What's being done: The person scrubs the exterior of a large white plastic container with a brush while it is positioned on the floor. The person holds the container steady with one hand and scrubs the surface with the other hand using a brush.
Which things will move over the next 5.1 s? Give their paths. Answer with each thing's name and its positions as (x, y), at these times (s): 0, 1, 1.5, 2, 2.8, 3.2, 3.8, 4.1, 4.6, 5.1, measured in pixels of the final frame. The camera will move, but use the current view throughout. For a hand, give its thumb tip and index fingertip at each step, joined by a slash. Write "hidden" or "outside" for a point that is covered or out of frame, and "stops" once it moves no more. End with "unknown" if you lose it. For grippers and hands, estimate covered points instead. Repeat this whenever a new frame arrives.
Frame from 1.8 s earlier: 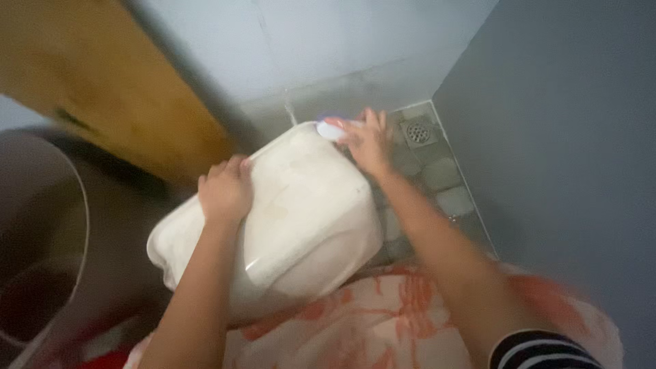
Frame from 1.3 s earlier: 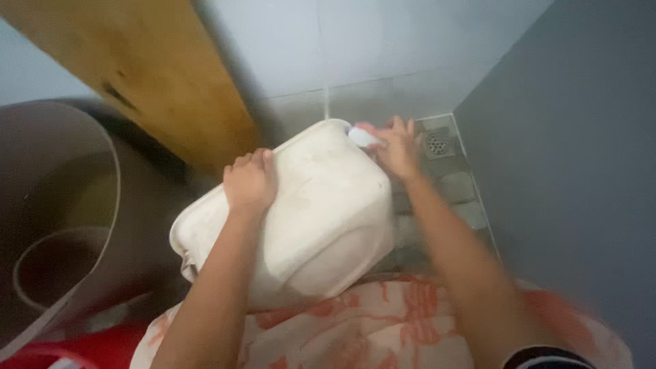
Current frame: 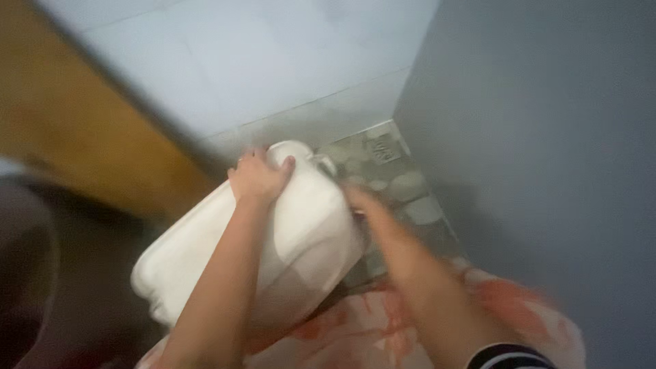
large white plastic container: (269, 238) (250, 202) (256, 224) (274, 221) (268, 221) (285, 216) (292, 209) stops
white scrub brush with purple bristles: hidden (262, 90) (240, 157) (312, 108) (261, 123) (257, 120) (254, 121) (261, 125) (271, 104) (267, 121)
left hand: (292, 161)/(265, 149) (111, 171)/(135, 172) (168, 176)/(170, 186) (194, 142)/(194, 154) (192, 139)/(191, 143) (200, 125)/(211, 136) (199, 112)/(218, 135) (209, 110)/(231, 135) (199, 112)/(219, 134) (195, 118)/(209, 136)
right hand: (331, 177)/(331, 184) (264, 116)/(273, 75) (249, 178)/(228, 139) (305, 122)/(306, 90) (270, 135)/(271, 107) (258, 115)/(267, 92) (244, 146)/(237, 99) (252, 151)/(269, 107) (255, 130)/(285, 103) (250, 125)/(296, 125)

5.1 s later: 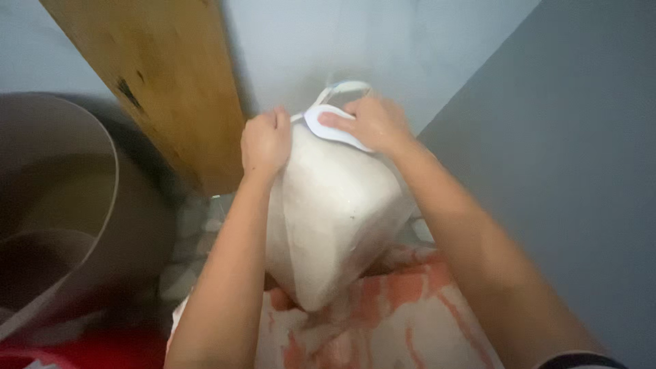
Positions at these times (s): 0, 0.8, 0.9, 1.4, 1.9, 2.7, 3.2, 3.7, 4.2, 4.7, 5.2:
white scrub brush with purple bristles: (333, 124) (329, 115) (331, 114) (331, 114) (336, 109) (337, 112) (334, 114) (334, 121) (335, 116) (336, 123) (335, 113)
left hand: (283, 107)/(281, 126) (262, 109)/(266, 135) (265, 110)/(267, 136) (271, 111)/(272, 132) (271, 113)/(272, 129) (269, 113)/(273, 140) (269, 113)/(273, 138) (273, 115)/(279, 141) (272, 115)/(277, 138) (274, 116)/(279, 144) (270, 118)/(275, 139)
right hand: (323, 123)/(351, 134) (325, 136)/(318, 93) (326, 139)/(318, 96) (330, 131)/(327, 84) (326, 136)/(323, 91) (330, 135)/(325, 94) (331, 135)/(325, 96) (331, 135)/(330, 97) (336, 142)/(331, 102) (333, 145)/(334, 109) (327, 131)/(334, 92)

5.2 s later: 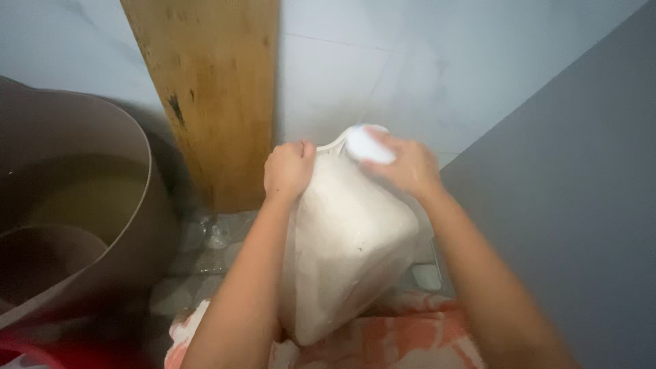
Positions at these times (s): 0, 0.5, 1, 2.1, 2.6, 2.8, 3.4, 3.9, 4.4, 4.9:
large white plastic container: (354, 234) (352, 232) (350, 236) (357, 231) (359, 231) (360, 234) (365, 228) stops
white scrub brush with purple bristles: (370, 147) (360, 158) (357, 152) (350, 151) (384, 141) (362, 148) (371, 141) (350, 152) (369, 139) (366, 139)
left hand: (307, 142)/(306, 162) (308, 141)/(307, 165) (309, 146)/(308, 160) (310, 139)/(310, 150) (318, 133)/(319, 150) (318, 133)/(322, 148) (321, 126)/(328, 140) (321, 123)/(331, 143) (317, 122)/(327, 140) (317, 128)/(328, 144)
right hand: (361, 163)/(371, 127) (354, 172)/(364, 135) (350, 172)/(351, 133) (361, 171)/(346, 138) (376, 154)/(368, 127) (368, 168)/(358, 139) (370, 162)/(359, 125) (364, 152)/(353, 139) (383, 143)/(362, 125) (367, 137)/(352, 127)

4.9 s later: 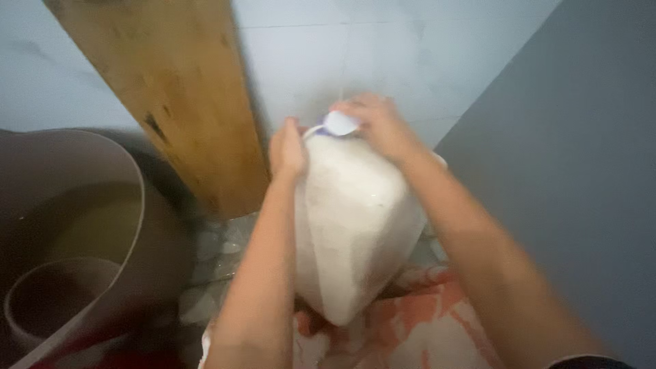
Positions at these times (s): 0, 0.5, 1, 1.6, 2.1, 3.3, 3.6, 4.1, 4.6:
large white plastic container: (357, 210) (359, 212) (361, 207) (361, 208) (358, 210) (336, 214) (324, 225) (336, 214) (339, 208)
white scrub brush with purple bristles: (342, 123) (340, 134) (343, 125) (348, 129) (358, 115) (318, 128) (295, 150) (323, 149) (355, 143)
left hand: (295, 121)/(310, 136) (289, 122)/(304, 136) (293, 119)/(305, 133) (295, 121)/(306, 136) (294, 125)/(304, 137) (192, 140)/(189, 143) (203, 119)/(201, 127) (304, 127)/(283, 152) (303, 133)/(285, 141)
right hand: (342, 121)/(326, 113) (358, 138)/(335, 123) (358, 136)/(329, 119) (355, 141)/(331, 118) (361, 135)/(357, 96) (323, 148)/(318, 111) (308, 170)/(291, 130) (321, 166)/(313, 132) (355, 159)/(347, 133)

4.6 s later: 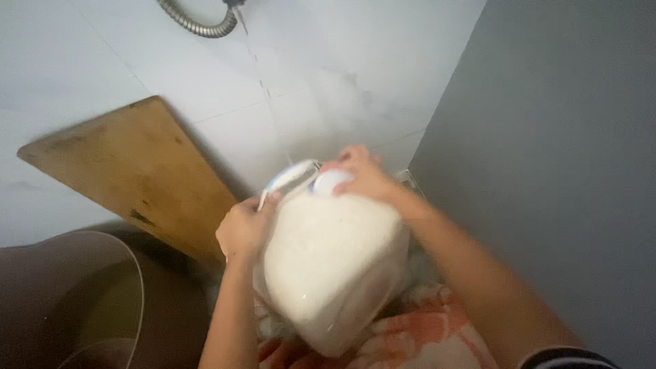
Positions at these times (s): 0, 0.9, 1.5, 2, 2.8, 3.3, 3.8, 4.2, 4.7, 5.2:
white scrub brush with purple bristles: (333, 182) (337, 166) (326, 176) (318, 176) (319, 176) (347, 159) (309, 170) (321, 176) stops
left hand: (276, 194)/(264, 200) (262, 203)/(258, 212) (256, 207)/(252, 213) (259, 206)/(250, 212) (250, 204)/(243, 195) (272, 210)/(255, 216) (273, 210)/(254, 218) (274, 209)/(255, 215) stops
right hand: (337, 198)/(324, 174) (331, 169)/(326, 167) (325, 169)/(316, 164) (321, 170)/(313, 169) (323, 193)/(323, 163) (339, 162)/(354, 169) (329, 180)/(288, 160) (337, 178)/(305, 179) (340, 171)/(303, 176) (333, 180)/(296, 177)

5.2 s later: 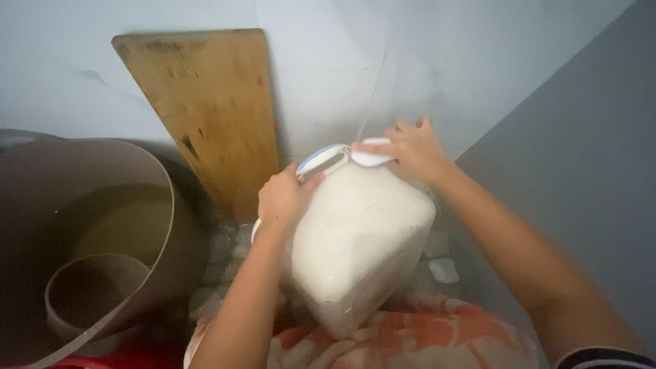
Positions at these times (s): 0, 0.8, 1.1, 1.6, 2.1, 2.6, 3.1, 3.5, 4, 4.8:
white scrub brush with purple bristles: (373, 153) (370, 148) (371, 158) (360, 169) (352, 176) (408, 150) (380, 158) (397, 148) (375, 156) (374, 145)
right hand: (385, 164)/(352, 150) (382, 157)/(349, 145) (385, 163)/(350, 154) (372, 178)/(341, 168) (361, 173)/(329, 177) (428, 155)/(388, 147) (394, 166)/(370, 156) (415, 149)/(377, 146) (396, 151)/(356, 156) (392, 153)/(359, 139)

